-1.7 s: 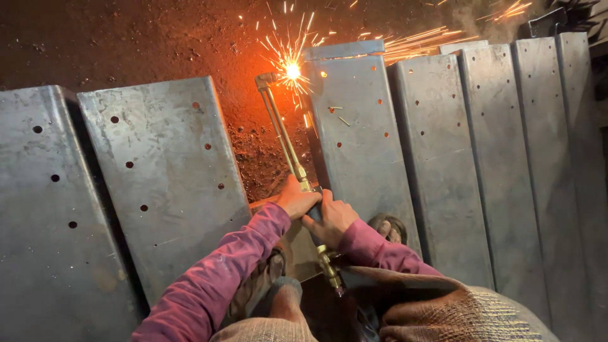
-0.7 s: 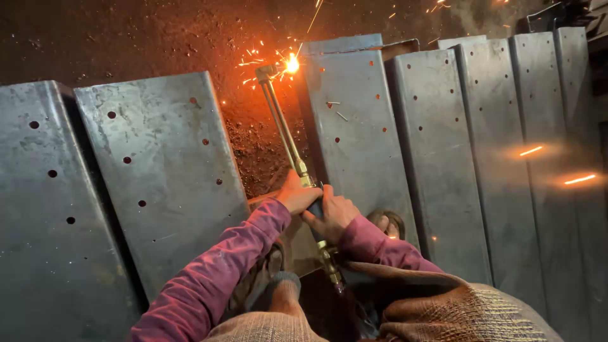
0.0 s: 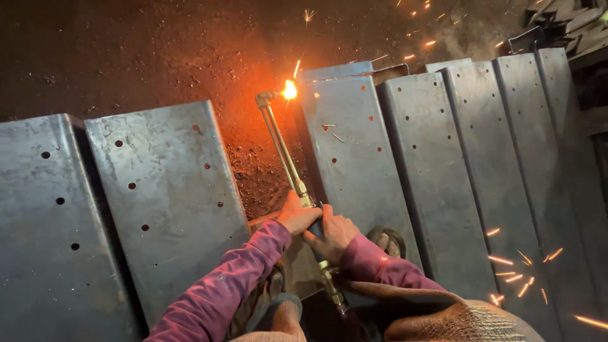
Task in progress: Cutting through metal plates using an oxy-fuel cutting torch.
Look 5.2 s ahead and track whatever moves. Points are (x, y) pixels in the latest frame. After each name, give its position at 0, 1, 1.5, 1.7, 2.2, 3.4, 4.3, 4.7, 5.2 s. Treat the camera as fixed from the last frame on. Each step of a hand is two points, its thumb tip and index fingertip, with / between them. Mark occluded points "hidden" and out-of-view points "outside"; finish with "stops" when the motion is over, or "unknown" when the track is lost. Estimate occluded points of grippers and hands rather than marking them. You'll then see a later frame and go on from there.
brass oxy-fuel cutting torch: (299, 188) (298, 187) (298, 187) (299, 187) (303, 188) (299, 174) (281, 187) (274, 189) (267, 192)
left hand: (318, 210)/(303, 198) (319, 210)/(301, 194) (319, 211)/(302, 196) (319, 211)/(300, 196) (323, 211)/(310, 196) (327, 206)/(303, 187) (314, 218)/(291, 208) (307, 219)/(287, 207) (300, 222)/(275, 206)
right hand: (303, 233)/(327, 216) (303, 234)/(326, 216) (304, 234)/(326, 216) (303, 234)/(325, 218) (307, 236)/(331, 218) (386, 242)/(406, 214) (362, 250)/(372, 226) (365, 238)/(380, 205) (363, 232)/(382, 206)

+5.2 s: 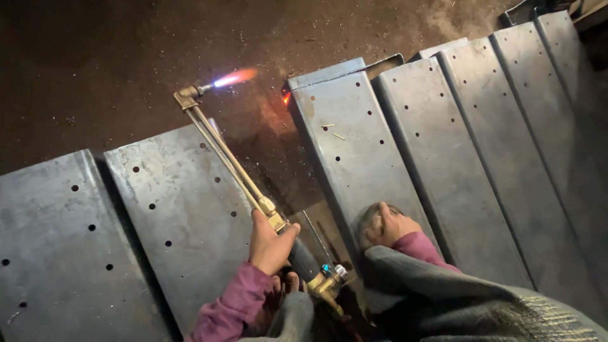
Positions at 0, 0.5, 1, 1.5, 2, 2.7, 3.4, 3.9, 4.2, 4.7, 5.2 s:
brass oxy-fuel cutting torch: (260, 199) (258, 200) (241, 202) (251, 203) (265, 203) (265, 212) (277, 210) (274, 217) (266, 206) (265, 209) (263, 217)
left hand: (295, 225)/(270, 213) (292, 222)/(266, 212) (280, 226)/(252, 216) (270, 247)/(243, 228) (270, 233)/(264, 241) (281, 233)/(253, 220) (285, 218)/(271, 217) (284, 226)/(269, 226) (275, 214)/(264, 214) (277, 215)/(271, 221) (272, 222)/(266, 231)
right hand: (367, 228)/(383, 200) (372, 199)/(372, 197) (270, 287)/(280, 218) (276, 288)/(266, 261) (287, 295)/(272, 281) (292, 325)/(279, 322) (318, 294)/(311, 297) (291, 262)/(281, 269) (298, 290)/(291, 296) (287, 287)/(280, 292) (281, 263)/(268, 274)

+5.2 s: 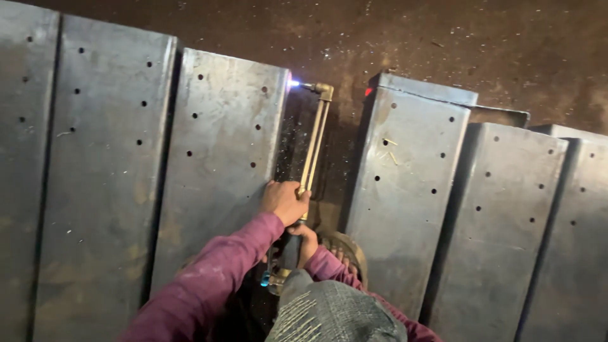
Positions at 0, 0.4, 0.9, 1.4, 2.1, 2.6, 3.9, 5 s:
right hand: (294, 229)/(279, 229) (299, 215)/(287, 215) (299, 218)/(292, 215) (293, 218)/(285, 218) (294, 219)/(287, 217) (292, 219)/(281, 219) stops

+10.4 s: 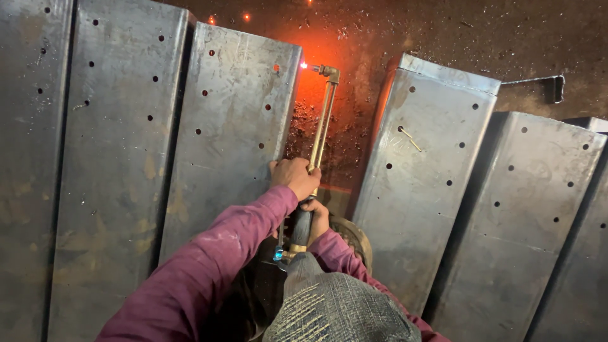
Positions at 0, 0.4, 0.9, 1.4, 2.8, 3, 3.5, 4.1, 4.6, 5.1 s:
brass oxy-fuel cutting torch: (313, 163) (314, 164) (314, 163) (312, 163) (312, 160) (307, 159) (321, 154) (306, 160) (313, 160) (315, 161)
left hand: (319, 171)/(309, 177) (319, 171)/(310, 178) (317, 170)/(308, 176) (316, 170)/(305, 175) (317, 170)/(308, 173) (312, 172)/(300, 176) (339, 183)/(331, 180) (312, 170)/(301, 170) (318, 170)/(307, 174) (319, 170)/(310, 174)
right hand: (306, 203)/(289, 202) (305, 203)/(283, 202) (305, 203)/(295, 209) (303, 202)/(290, 206) (304, 201)/(294, 207) (297, 206)/(286, 210) (336, 205)/(329, 204) (292, 204)/(282, 205) (302, 201)/(294, 199) (303, 201)/(287, 203)

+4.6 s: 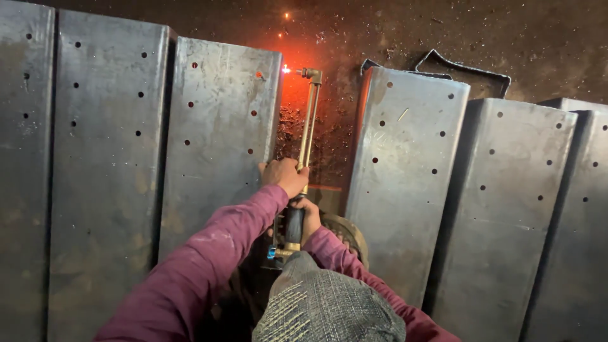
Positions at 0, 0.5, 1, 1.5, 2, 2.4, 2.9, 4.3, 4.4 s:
right hand: (297, 201)/(288, 201) (297, 201)/(282, 204) (297, 204)/(287, 208) (299, 204)/(289, 209) (298, 205)/(290, 207) (297, 206)/(279, 213) (298, 205)/(288, 209) stops

